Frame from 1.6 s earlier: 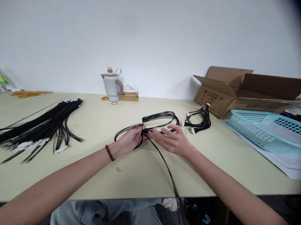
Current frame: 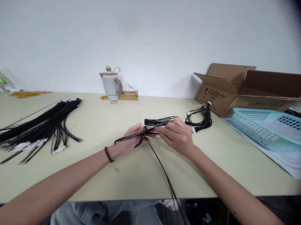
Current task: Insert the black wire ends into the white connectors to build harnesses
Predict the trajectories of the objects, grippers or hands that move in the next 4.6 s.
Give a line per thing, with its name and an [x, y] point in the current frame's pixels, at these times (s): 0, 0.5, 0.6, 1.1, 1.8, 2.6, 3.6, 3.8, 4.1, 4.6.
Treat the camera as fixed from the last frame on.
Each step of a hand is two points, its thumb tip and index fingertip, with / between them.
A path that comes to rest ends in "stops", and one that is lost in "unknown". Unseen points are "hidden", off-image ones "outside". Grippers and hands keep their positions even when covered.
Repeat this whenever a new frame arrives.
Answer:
left hand: [145, 126]/[154, 128] [146, 127]/[153, 128] [147, 127]/[153, 130] [149, 128]/[147, 137] [145, 126]/[146, 129] [146, 131]/[145, 130] [144, 125]/[147, 127] [145, 126]/[152, 128] [147, 126]/[151, 131] [147, 126]/[148, 134]
right hand: [159, 130]/[157, 131] [160, 131]/[158, 131] [159, 131]/[157, 132] [156, 133]/[153, 135] [173, 117]/[174, 116] [149, 142]/[149, 143] [168, 123]/[165, 122] [157, 131]/[154, 131] [157, 132]/[156, 133] [157, 132]/[156, 135]

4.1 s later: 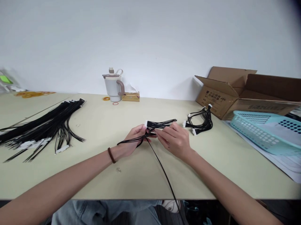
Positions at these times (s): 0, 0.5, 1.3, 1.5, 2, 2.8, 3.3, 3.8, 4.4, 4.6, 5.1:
left hand: [148, 127]/[152, 132] [148, 127]/[149, 135] [148, 127]/[150, 136] [148, 127]/[149, 136] [149, 128]/[150, 136] [146, 127]/[149, 130] [146, 125]/[145, 129] stops
right hand: [158, 133]/[157, 134] [158, 133]/[157, 135] [158, 133]/[160, 139] [158, 133]/[160, 140] [158, 132]/[160, 140] [173, 119]/[177, 117] [153, 138]/[148, 140] [152, 139]/[149, 141] [153, 138]/[147, 137] [159, 130]/[153, 130] [168, 126]/[163, 125]

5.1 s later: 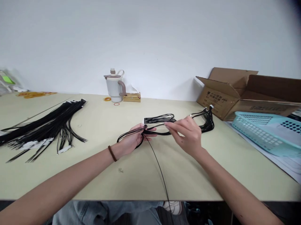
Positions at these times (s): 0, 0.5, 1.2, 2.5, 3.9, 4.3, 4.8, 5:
left hand: [147, 126]/[149, 129] [148, 127]/[155, 129] [148, 127]/[157, 129] [149, 127]/[154, 129] [146, 125]/[153, 127] [149, 126]/[151, 133] [149, 127]/[154, 132] unknown
right hand: [170, 127]/[166, 125] [165, 131]/[163, 132] [164, 133]/[163, 136] [159, 133]/[154, 129] [162, 132]/[160, 134] [163, 132]/[163, 138] [162, 133]/[163, 140] [159, 134]/[160, 139]

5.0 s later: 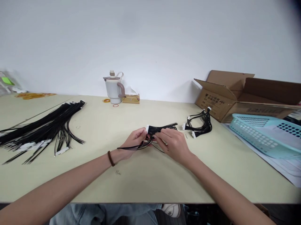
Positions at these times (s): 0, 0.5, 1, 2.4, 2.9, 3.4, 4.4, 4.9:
black wire harness with white connectors: [151, 134] [151, 134] [158, 138] [201, 118] hidden hidden hidden hidden
small bundle of black wire harnesses: [205, 126] [205, 126] [205, 126] [205, 126] [194, 122] [185, 119] [212, 127] [212, 127]
right hand: [157, 136]/[158, 140] [157, 135]/[156, 135] [169, 122]/[167, 124] [183, 117]/[182, 122] unknown

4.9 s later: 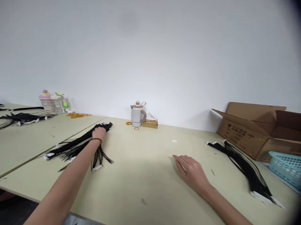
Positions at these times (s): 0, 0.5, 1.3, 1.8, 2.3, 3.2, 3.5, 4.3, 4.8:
black wire harness with white connectors: hidden [86, 134] [114, 115] [165, 179] [173, 182] [174, 200] [174, 202] [172, 205] [172, 207]
right hand: [177, 162]/[173, 158] [177, 164]/[171, 161] [177, 163]/[172, 157] [182, 151]/[175, 152] [180, 154]/[177, 144] [173, 163]/[174, 162] [172, 164]/[172, 162] [170, 165]/[169, 164] [171, 165]/[170, 164]

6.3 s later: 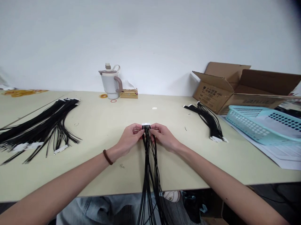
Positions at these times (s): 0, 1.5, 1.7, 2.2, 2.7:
black wire harness with white connectors: [150, 164] [111, 125] [117, 124] [143, 116] [145, 115]
left hand: [147, 131]/[145, 130] [98, 96]/[97, 108] [101, 98]/[101, 111] [131, 122]/[123, 109] [130, 116]/[136, 108]
right hand: [149, 130]/[149, 131] [157, 138]/[153, 131] [161, 123]/[162, 129] [224, 93]/[210, 102] [229, 100]/[216, 100]

